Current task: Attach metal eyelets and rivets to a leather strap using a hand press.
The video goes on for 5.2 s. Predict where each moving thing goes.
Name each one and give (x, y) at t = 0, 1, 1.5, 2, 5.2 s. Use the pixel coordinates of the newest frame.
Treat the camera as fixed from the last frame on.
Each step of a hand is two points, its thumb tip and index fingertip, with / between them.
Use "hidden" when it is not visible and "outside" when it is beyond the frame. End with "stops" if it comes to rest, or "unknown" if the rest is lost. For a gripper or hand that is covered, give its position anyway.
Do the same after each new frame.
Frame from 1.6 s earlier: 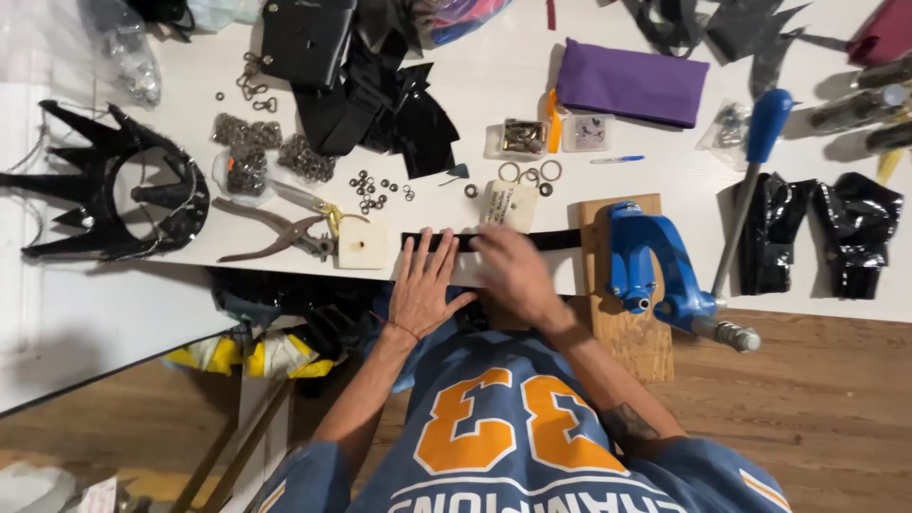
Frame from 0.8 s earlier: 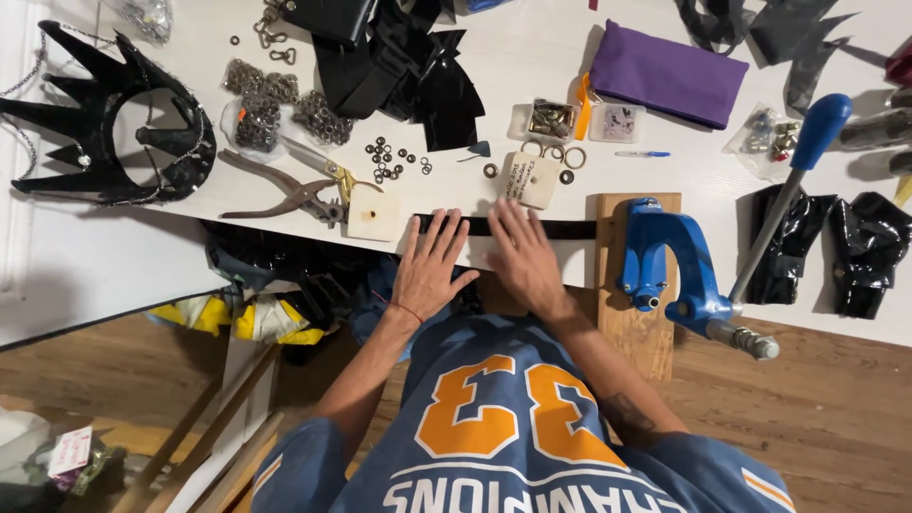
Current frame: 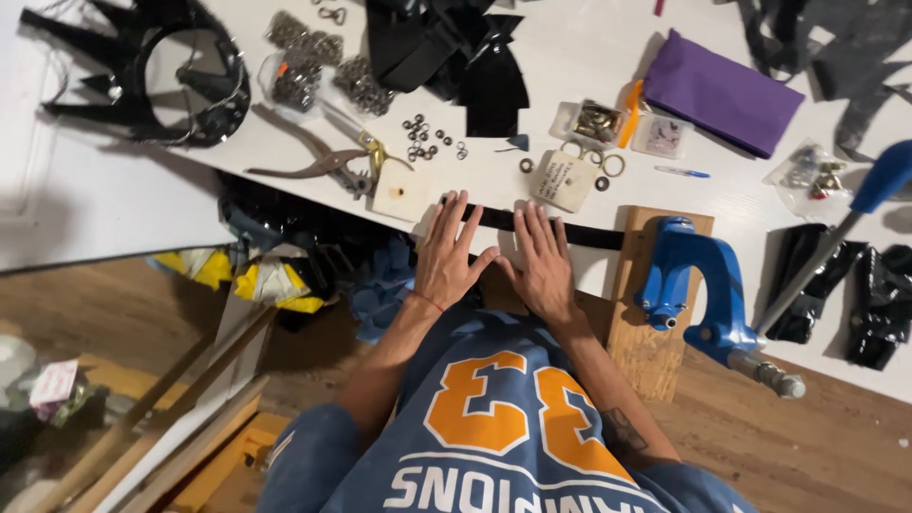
plain cream square block: (400, 192) (467, 201) (467, 205) (444, 211) (444, 211)
left hand: (498, 249)/(477, 206) (485, 226)/(467, 201) (488, 236)/(470, 213) (346, 174)/(337, 138) outside
right hand: (500, 259)/(519, 212) (500, 258)/(511, 215) (505, 275)/(522, 231) (512, 281)/(525, 241) unknown

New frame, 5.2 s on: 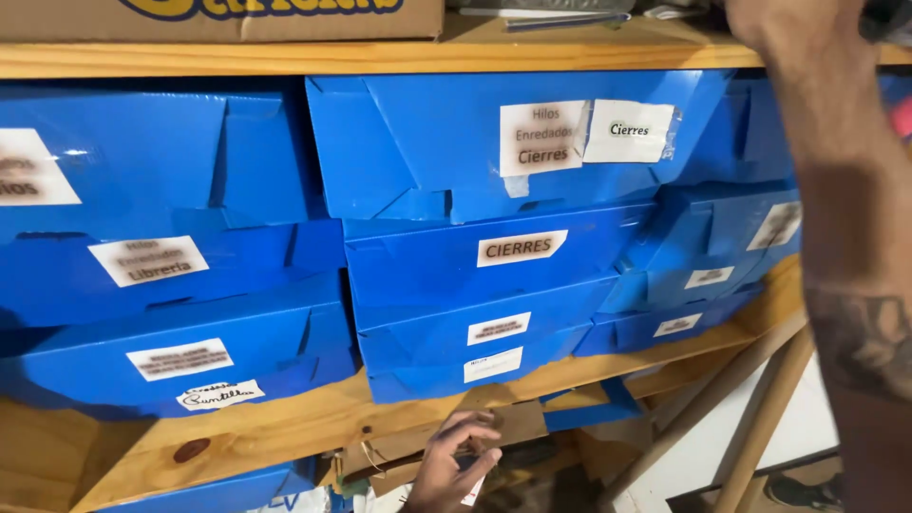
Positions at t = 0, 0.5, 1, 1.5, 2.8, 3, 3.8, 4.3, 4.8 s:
left hand: (501, 453)/(500, 435) (528, 473)/(524, 453) outside/(572, 495) outside outside outside outside outside outside

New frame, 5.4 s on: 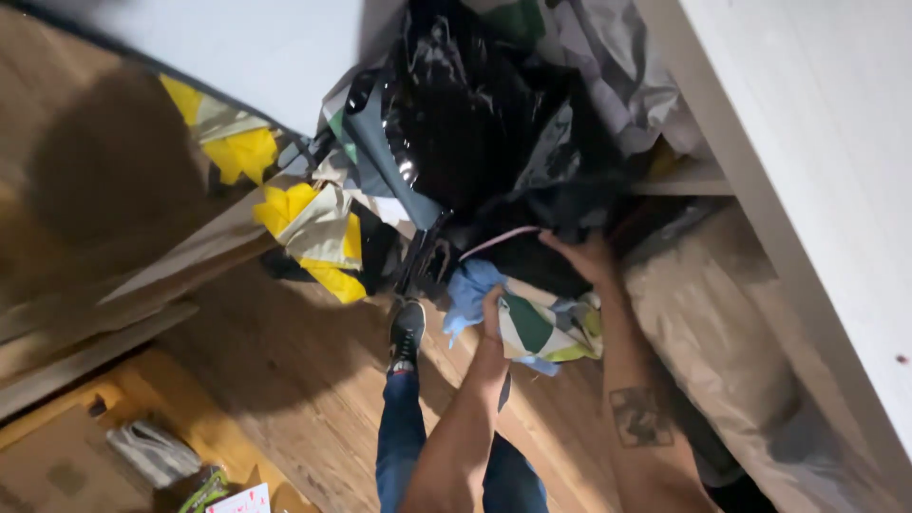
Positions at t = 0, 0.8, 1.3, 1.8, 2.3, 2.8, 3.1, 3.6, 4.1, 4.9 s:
light blue cloth: (475, 295) (536, 265) (563, 225) (562, 259) (538, 228) (566, 216) (581, 209) (639, 106) (648, 116) (598, 184)
matte black fabric: (549, 235) (618, 197) (647, 173) (603, 193) (611, 213) (604, 203) (564, 131) (558, 148) (560, 157) (471, 147)
green and white patterned bag: (549, 325) (584, 250) hidden hidden hidden hidden hidden hidden hidden hidden
left hand: (502, 285)/(519, 291) (556, 241)/(560, 247) (560, 244)/(561, 218) (582, 247)/(587, 233) (523, 280)/(527, 256) (567, 224)/(593, 187) (484, 171)/(494, 139) (475, 169)/(482, 140) (476, 171)/(484, 145) (422, 193)/(437, 188)
right hand: (544, 238)/(560, 225) (622, 229)/(680, 207) (643, 227)/(666, 217) (604, 240)/(628, 220) (563, 252)/(579, 236) (568, 251)/(580, 240) (554, 240)/(554, 238) (639, 140)/(656, 121) (655, 111)/(672, 91) (506, 401)/(508, 387)

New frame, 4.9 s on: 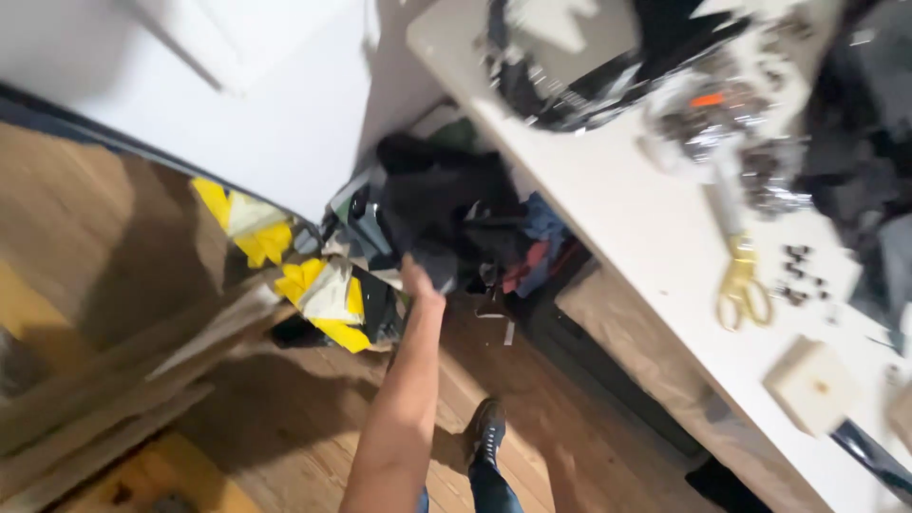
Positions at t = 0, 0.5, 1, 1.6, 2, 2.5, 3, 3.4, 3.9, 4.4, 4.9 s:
black leather strap: (884, 465) (884, 465) (884, 465) (884, 465) (884, 465) (884, 465) (899, 459) (901, 458) outside outside outside
plain cream square block: (814, 386) (814, 386) (814, 386) (814, 386) (885, 375) outside stops
matte black fabric: (442, 214) (447, 252) (447, 252) (447, 252) hidden hidden hidden hidden hidden hidden hidden
left hand: (409, 252)/(419, 247) (442, 349)/(440, 339) (642, 428)/(634, 410) outside (870, 438)/outside outside outside outside outside outside outside
right hand: (500, 416)/(501, 405) outside outside outside outside outside outside outside outside outside outside

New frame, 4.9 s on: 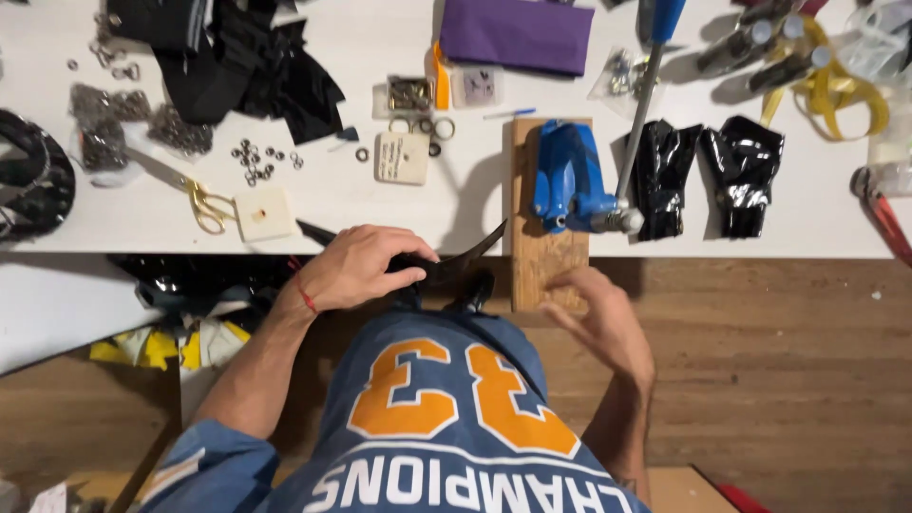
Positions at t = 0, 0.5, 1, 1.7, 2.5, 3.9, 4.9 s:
black leather strap: (425, 268) (462, 271) (469, 259) (465, 243) (391, 237) (375, 230) (374, 228)
left hand: (422, 272)/(431, 254) (410, 273)/(407, 261) (366, 243)/(366, 238) (355, 231)/(352, 222) (290, 228)/(276, 221) (361, 271)/(333, 217) (350, 265)/(323, 217)
right hand: (548, 290)/(561, 266) (528, 282)/(532, 290) (586, 275)/(584, 280) (578, 250)/(582, 248) (497, 236)/(508, 225) (419, 271)/(435, 218) (431, 269)/(451, 217)

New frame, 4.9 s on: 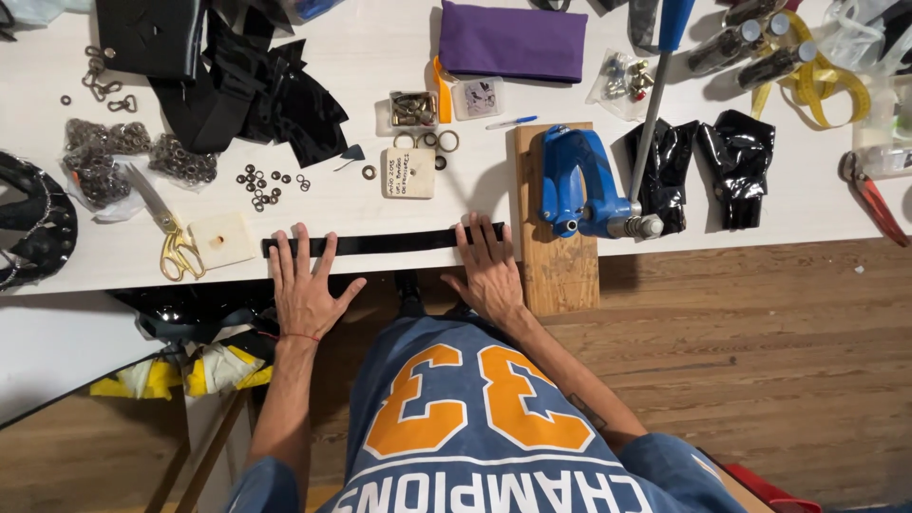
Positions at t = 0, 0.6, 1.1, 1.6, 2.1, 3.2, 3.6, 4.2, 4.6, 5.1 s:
left hand: (363, 280)/(333, 234) (290, 252)/(256, 227) (251, 274)/(235, 254) (217, 273)/(187, 255) (195, 267)/(143, 252) (324, 248)/(289, 216) (400, 282)/(380, 236) (358, 277)/(321, 239) (343, 270)/(296, 242) (340, 274)/(302, 243)
right hand: (444, 278)/(461, 225) (589, 86)/(671, 24) (441, 313)/(444, 243) (444, 320)/(437, 258) (443, 322)/(432, 271) (433, 320)/(425, 274) (420, 285)/(424, 232) (437, 285)/(451, 230) stops

